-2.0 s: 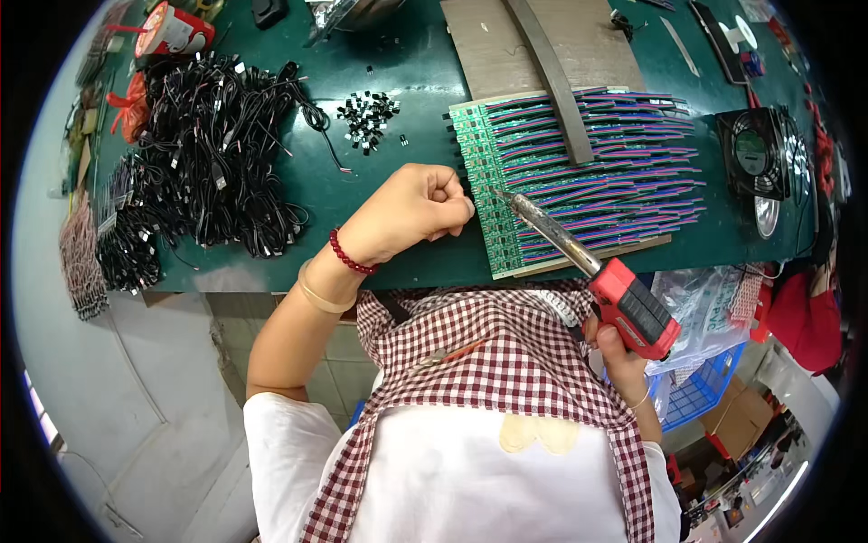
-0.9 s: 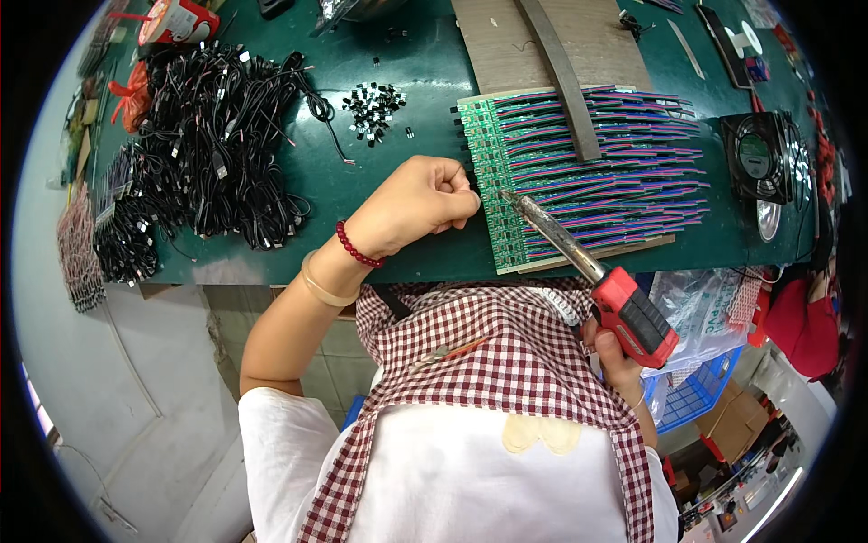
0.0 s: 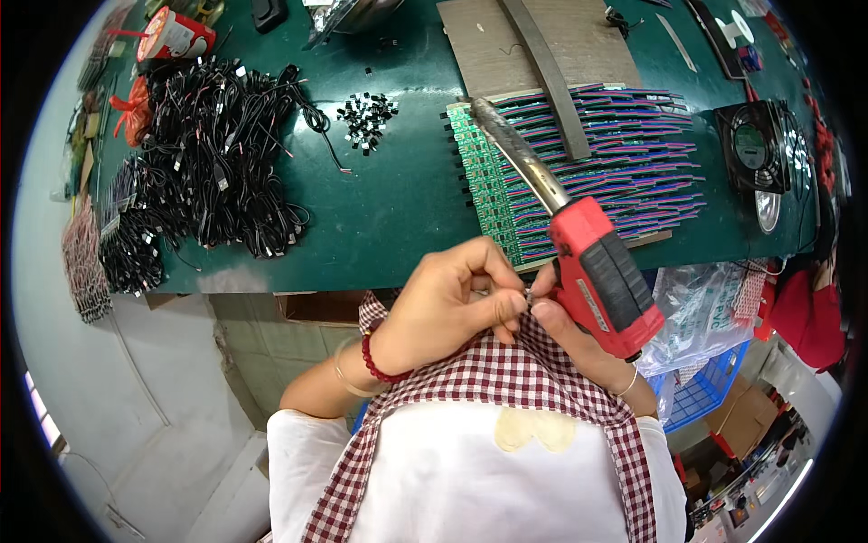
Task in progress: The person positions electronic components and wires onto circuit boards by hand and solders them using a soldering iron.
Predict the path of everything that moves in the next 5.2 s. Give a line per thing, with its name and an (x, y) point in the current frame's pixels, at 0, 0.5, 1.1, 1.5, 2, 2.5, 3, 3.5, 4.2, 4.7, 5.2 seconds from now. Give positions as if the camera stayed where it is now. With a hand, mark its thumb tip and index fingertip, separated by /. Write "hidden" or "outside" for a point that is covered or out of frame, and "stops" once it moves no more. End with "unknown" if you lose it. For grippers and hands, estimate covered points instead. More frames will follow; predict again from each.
red soldering gun: (580, 228) (564, 219) (615, 292) (598, 295) (600, 298) (619, 295) (649, 284) (580, 174) (604, 237) (604, 303) (596, 305)
small black electronic component: (526, 295) (523, 294) (474, 209) (475, 210) (476, 212) (476, 211) (475, 211) hidden hidden hidden hidden
left hand: (523, 295)/(509, 290) (510, 298)/(508, 289) (472, 216)/(463, 223) (474, 216)/(462, 221) (475, 217)/(463, 220) (469, 220)/(459, 223) (383, 110)/(378, 107) (467, 211)/(473, 226) (472, 231)/(466, 239) (475, 225)/(460, 231) (477, 226)/(461, 231)
right hand: (533, 309)/(548, 267) (528, 298)/(547, 255) (591, 339)/(592, 330) (579, 340)/(583, 329) (574, 343)/(581, 335) (591, 341)/(591, 331) (626, 332)/(620, 291) (532, 274)/(540, 242) (581, 301)/(580, 283) (582, 345)/(587, 336) (576, 345)/(583, 335)

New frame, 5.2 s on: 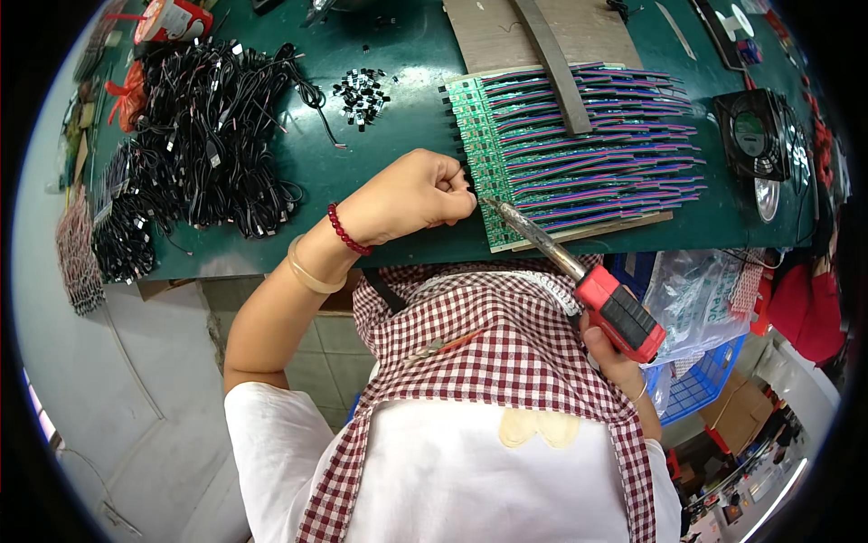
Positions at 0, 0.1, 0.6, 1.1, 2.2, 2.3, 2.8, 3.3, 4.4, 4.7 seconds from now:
red soldering gun: (597, 288) (598, 293) (601, 289) (641, 284) (576, 199) (567, 200) (617, 224) (611, 298) (600, 301) (609, 299)
small black electronic component: hidden hidden hidden hidden (532, 280) (527, 282) (478, 232) (478, 216) stops
left hand: (474, 203)/(458, 209) (475, 203)/(459, 208) (475, 204)/(458, 210) (452, 179)/(442, 175) (526, 279)/(519, 277) (523, 280)/(517, 270) (470, 235)/(466, 240) (471, 221)/(466, 225) (476, 217)/(466, 223) (477, 216)/(467, 223)
right hand: (577, 328)/(584, 319) (575, 333)/(582, 324) (581, 333)/(586, 322) (614, 328)/(618, 288) (533, 282)/(556, 235) (530, 281)/(556, 232) (568, 292)/(574, 267) (585, 340)/(588, 332) (577, 338)/(584, 330) (586, 339)/(589, 328)

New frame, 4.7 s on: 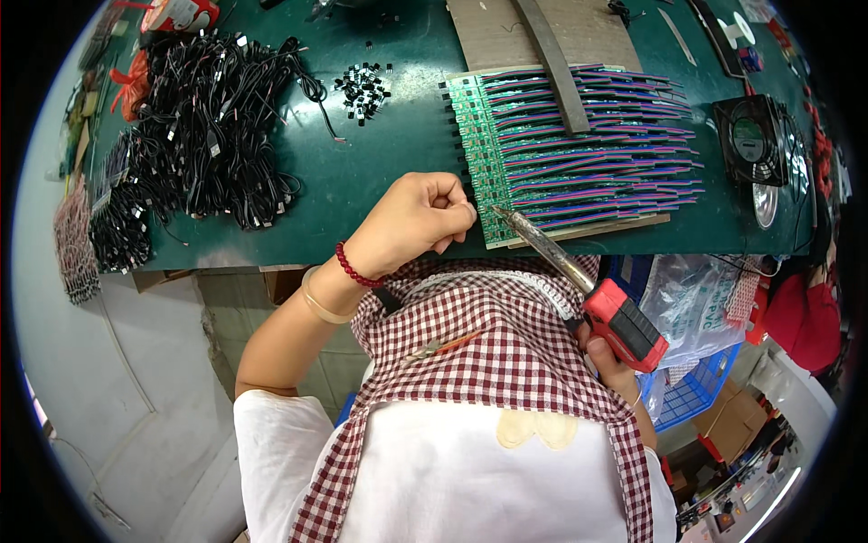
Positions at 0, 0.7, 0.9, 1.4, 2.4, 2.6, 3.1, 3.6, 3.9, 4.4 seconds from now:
red soldering gun: (605, 301) (650, 285) (627, 266) (520, 186) (633, 263) (618, 292) (598, 301) (594, 304) (594, 312) (594, 304)
small black electronic component: hidden hidden hidden (533, 273) (471, 232) (476, 233) (479, 224) stops
left hand: (474, 214)/(464, 220) (394, 56)/(376, 52) (380, 80)/(374, 76) (502, 273)/(499, 257) (467, 227)/(459, 237) (474, 227)/(465, 236) (476, 225)/(463, 226) stops
right hand: (580, 341)/(584, 331) (617, 330)/(617, 295) (599, 306)/(601, 294) (511, 266)/(536, 216) (609, 312)/(605, 310) (594, 334)/(594, 332) (579, 343)/(583, 336) stops

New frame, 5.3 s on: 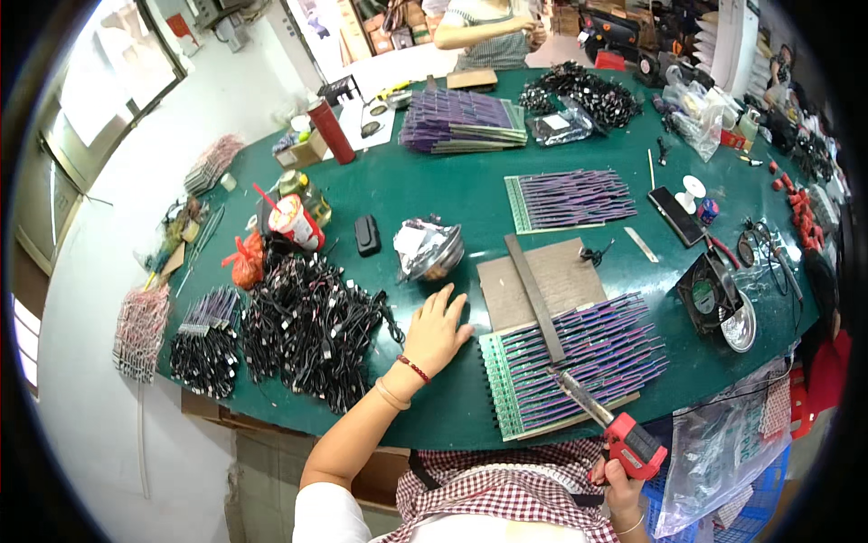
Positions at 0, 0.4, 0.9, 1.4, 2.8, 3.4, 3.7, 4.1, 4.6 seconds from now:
red soldering gun: (621, 430) (616, 418) (618, 414) (616, 408) (530, 411) (612, 441) (603, 471) (591, 473) (595, 475)
small black electronic component: hidden hidden hidden hidden (522, 456) (499, 431) stops
left hand: (468, 327)/(463, 297) (462, 326)/(447, 297) (435, 289)/(411, 269) (422, 311)/(427, 306) (517, 460)/(514, 454) (497, 431)/(490, 438) stops
right hand: (609, 464)/(604, 458) (609, 450)/(611, 434) (608, 451)/(608, 434) (606, 443)/(602, 447) (525, 457)/(540, 434) (597, 478)/(597, 470) (586, 503)/(588, 499) (578, 499)/(584, 488) (577, 504)/(583, 496)

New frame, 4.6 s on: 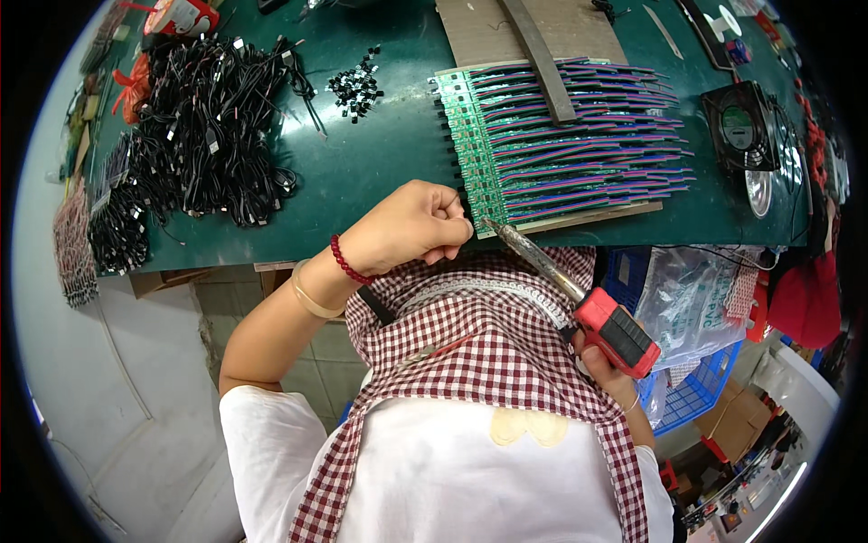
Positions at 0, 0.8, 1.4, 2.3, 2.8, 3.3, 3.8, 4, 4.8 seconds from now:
red soldering gun: (597, 310) (611, 306) (680, 237) (556, 128) (608, 71) (562, 73) (587, 76) (570, 75) (560, 77)
black USB cable: hidden hidden (287, 73) (491, 208) (487, 144) (498, 182) (496, 172) (498, 175) (504, 184)
left hand: (469, 234)/(456, 239) (471, 230)/(458, 235) (283, 65)/(281, 48) (511, 211)/(506, 202) (483, 139)/(484, 155) (497, 179)/(494, 188) (490, 176)/(485, 163) (493, 173)/(491, 166) (501, 189)/(501, 175)
right hand: (573, 348)/(579, 336) (585, 348)/(587, 335) (664, 284)/(648, 246) (532, 210)/(557, 178) (560, 166)/(575, 122) (526, 181)/(527, 163) (551, 169)/(548, 156) (539, 168)/(538, 156) (532, 173)/(539, 160)

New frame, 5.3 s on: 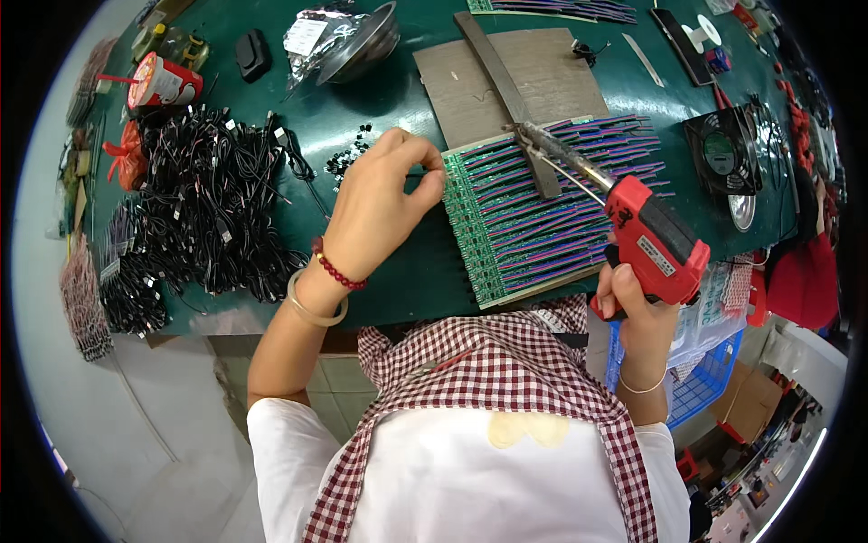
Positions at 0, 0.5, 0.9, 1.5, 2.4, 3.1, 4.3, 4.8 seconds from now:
red soldering gun: (628, 204) (571, 222) (560, 227) (578, 233) (575, 244) (559, 247) (622, 225) (607, 239)
black USB cable: (420, 172) (427, 160) (437, 162) hidden hidden hidden (415, 225) (442, 161)
left hand: (434, 175)/(427, 169) (433, 159)/(428, 155) (433, 160)/(428, 155) (431, 161)/(426, 157) (435, 157)/(429, 156) (433, 159)/(428, 156) (409, 220)/(392, 187) (438, 163)/(430, 160)
right hand: (617, 268)/(611, 262) (556, 283)/(566, 262) (551, 281)/(562, 267) (558, 289)/(567, 274) (554, 299)/(565, 281) (547, 294)/(560, 281) (598, 274)/(601, 249) (582, 294)/(585, 281)

